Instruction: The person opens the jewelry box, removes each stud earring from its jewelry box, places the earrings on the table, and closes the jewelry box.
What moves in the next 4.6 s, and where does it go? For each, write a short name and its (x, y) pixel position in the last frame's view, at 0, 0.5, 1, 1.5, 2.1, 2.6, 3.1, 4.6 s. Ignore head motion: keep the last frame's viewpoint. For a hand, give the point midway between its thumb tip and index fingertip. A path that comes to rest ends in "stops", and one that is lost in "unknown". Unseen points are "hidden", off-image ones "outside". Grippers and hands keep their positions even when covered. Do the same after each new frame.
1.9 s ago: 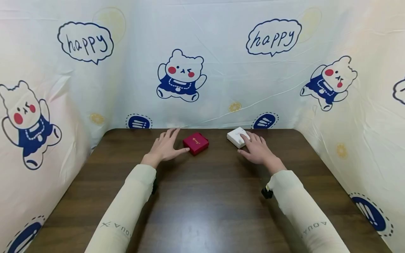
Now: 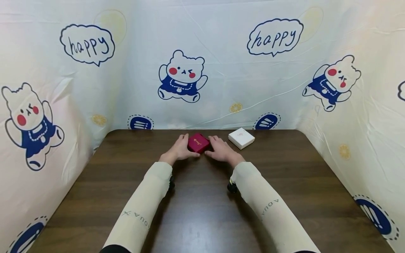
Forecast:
red jewelry box base with black insert: (198, 146) (198, 147) (199, 149) (200, 150) (202, 154) (208, 161) (211, 164) (213, 166)
red box lid with gold lettering: (198, 142) (198, 142) (201, 144) (201, 146) (205, 150) (211, 157) (214, 159) (216, 161)
left hand: (187, 144) (190, 146) (191, 148) (191, 149) (195, 153) (201, 158) (204, 161) (204, 163)
right hand: (201, 144) (198, 146) (200, 148) (202, 149) (205, 153) (208, 158) (210, 161) (210, 164)

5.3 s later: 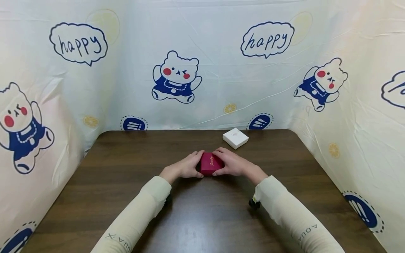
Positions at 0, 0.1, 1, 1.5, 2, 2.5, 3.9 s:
red box lid with gold lettering: (212, 162) (212, 162) (212, 161) (213, 160) (216, 160) (217, 160) (223, 161)
right hand: (206, 164) (206, 165) (206, 163) (208, 162) (209, 163) (211, 163) (216, 164)

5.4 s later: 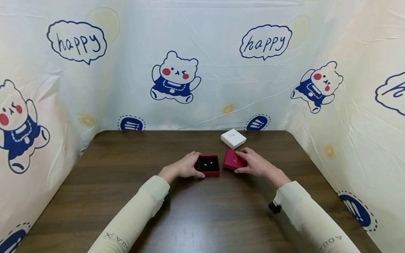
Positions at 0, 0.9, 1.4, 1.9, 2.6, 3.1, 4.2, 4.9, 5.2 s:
right hand: (230, 162) (235, 163) (234, 163) (233, 164) (229, 165) (224, 164) (210, 163) stops

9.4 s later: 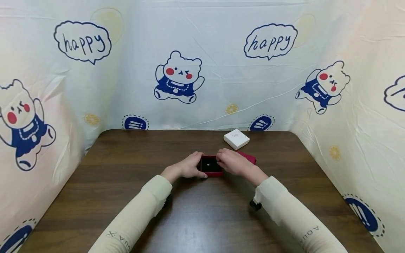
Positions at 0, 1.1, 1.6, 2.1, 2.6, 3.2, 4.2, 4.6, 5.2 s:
small stud earring: (218, 162) (225, 164) (222, 167) (215, 175) (212, 187) stops
right hand: (212, 164) (219, 165) (216, 170) (210, 178) (207, 190) (206, 190) (206, 173) (203, 169) (203, 166)

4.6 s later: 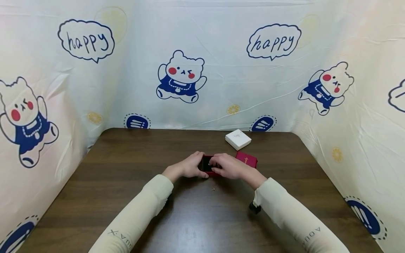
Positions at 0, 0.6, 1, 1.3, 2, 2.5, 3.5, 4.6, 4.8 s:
small stud earring: (209, 165) (210, 165) (210, 165) (209, 165) (210, 165) (211, 163) (214, 163) (214, 175) (214, 182)
right hand: (205, 169) (204, 166) (204, 167) (203, 167) (203, 167) (205, 166) (208, 167) (210, 180) (210, 185)

